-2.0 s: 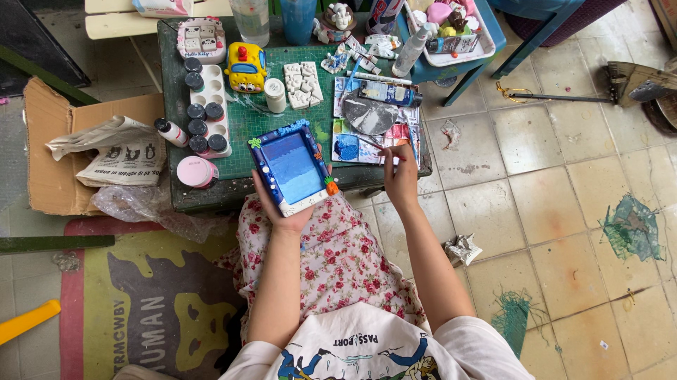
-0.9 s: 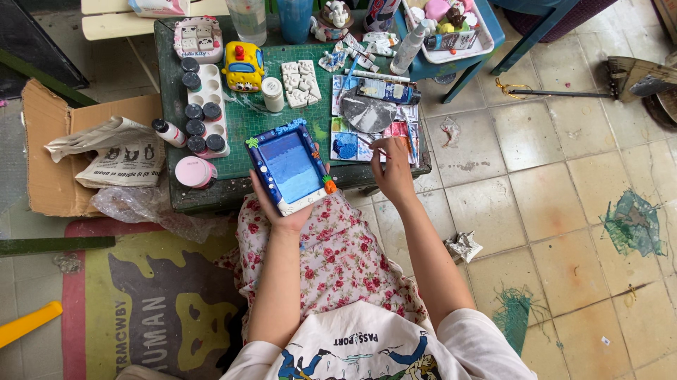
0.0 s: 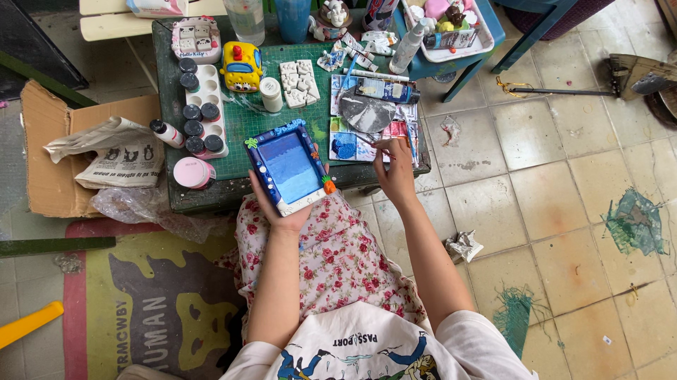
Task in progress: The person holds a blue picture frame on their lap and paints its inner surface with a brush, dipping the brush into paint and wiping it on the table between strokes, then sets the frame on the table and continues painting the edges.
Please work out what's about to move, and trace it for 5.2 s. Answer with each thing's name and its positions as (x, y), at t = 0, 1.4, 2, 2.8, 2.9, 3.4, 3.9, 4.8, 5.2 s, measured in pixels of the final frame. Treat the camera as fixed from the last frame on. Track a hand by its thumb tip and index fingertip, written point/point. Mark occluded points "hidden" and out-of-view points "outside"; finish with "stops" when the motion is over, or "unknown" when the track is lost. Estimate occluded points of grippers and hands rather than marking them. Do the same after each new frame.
thin red paintbrush: (379, 148) (379, 162) (376, 158) (374, 142) (369, 143) (373, 146) (375, 146) stops
right hand: (378, 152)/(377, 147) (389, 165)/(387, 174) (380, 163)/(384, 164) (373, 142)/(369, 142) (370, 144)/(366, 143) (377, 145)/(376, 144) (377, 147)/(376, 145) (378, 149)/(376, 145) (383, 150)/(384, 153)

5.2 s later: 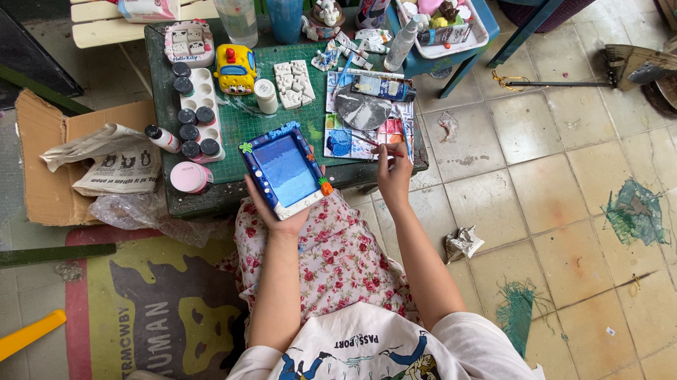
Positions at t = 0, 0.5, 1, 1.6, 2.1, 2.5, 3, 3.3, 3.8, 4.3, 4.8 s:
thin red paintbrush: (376, 145) (372, 158) (368, 161) (368, 162) (367, 164) (369, 157) (373, 155) (373, 141) (367, 121) (369, 123) (378, 143)
right hand: (380, 148)/(381, 151) (378, 167)/(376, 160) (374, 169)/(371, 159) (372, 169)/(370, 160) (370, 172)/(368, 161) (371, 168)/(370, 158) (376, 164)/(374, 156) (369, 141)/(367, 139) (366, 122)/(368, 128) (367, 125)/(368, 131) (384, 146)/(383, 145)

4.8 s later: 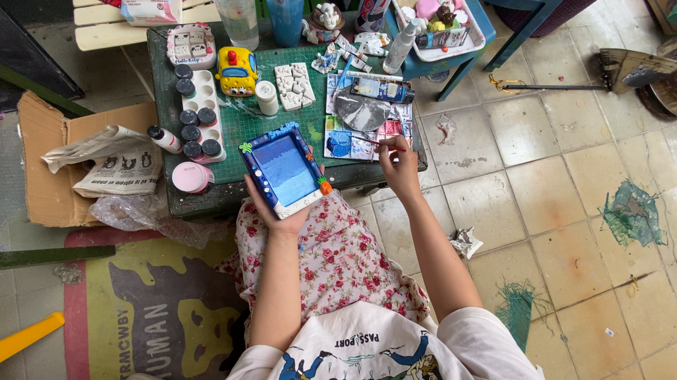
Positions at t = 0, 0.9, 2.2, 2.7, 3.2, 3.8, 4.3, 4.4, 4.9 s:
thin red paintbrush: (378, 144) (378, 153) (372, 159) (373, 163) (376, 159) (377, 158) (373, 164) (374, 163) (372, 157)
right hand: (383, 147)/(383, 145) (382, 157)/(378, 151) (376, 159)/(371, 154) (380, 168)/(380, 168) (386, 163)/(381, 170) (385, 168)/(386, 169) (385, 174)/(386, 171) (385, 173)/(386, 168) (382, 169)/(382, 167)

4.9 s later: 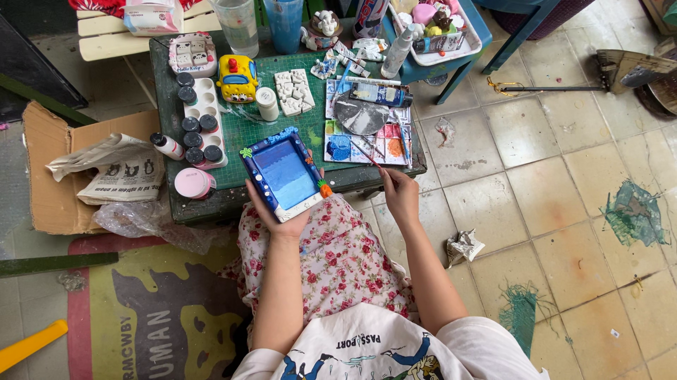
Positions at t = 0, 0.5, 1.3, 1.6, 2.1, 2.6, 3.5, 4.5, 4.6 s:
right hand: (382, 172)/(382, 170) (378, 160)/(376, 155) (371, 168)/(370, 164) (371, 168)/(369, 164) (369, 171)/(367, 166) (382, 155)/(382, 159) (390, 167)/(390, 166) (378, 159)/(380, 157) (376, 158)/(378, 156)

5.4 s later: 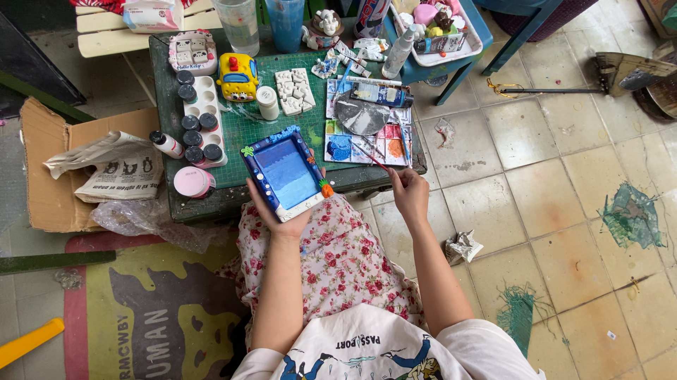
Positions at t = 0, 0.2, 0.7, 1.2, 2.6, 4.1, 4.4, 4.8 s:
blue decorated picture frame: (286, 173) (286, 173) (285, 173) (285, 174) (288, 174) (327, 184) stops
thin red paintbrush: (377, 163) (374, 163) (375, 158) (373, 167) (396, 161) (353, 203) stops
left hand: (244, 177)/(281, 145) (243, 176)/(280, 145) (243, 177)/(281, 145) (243, 178)/(281, 147) (246, 177)/(286, 146) (286, 178)/(323, 164) stops
right hand: (391, 170)/(396, 182) (388, 171)/(389, 182) (389, 168)/(386, 181) (386, 179)/(389, 184) (416, 165)/(408, 162) (361, 208)/(359, 206) stops

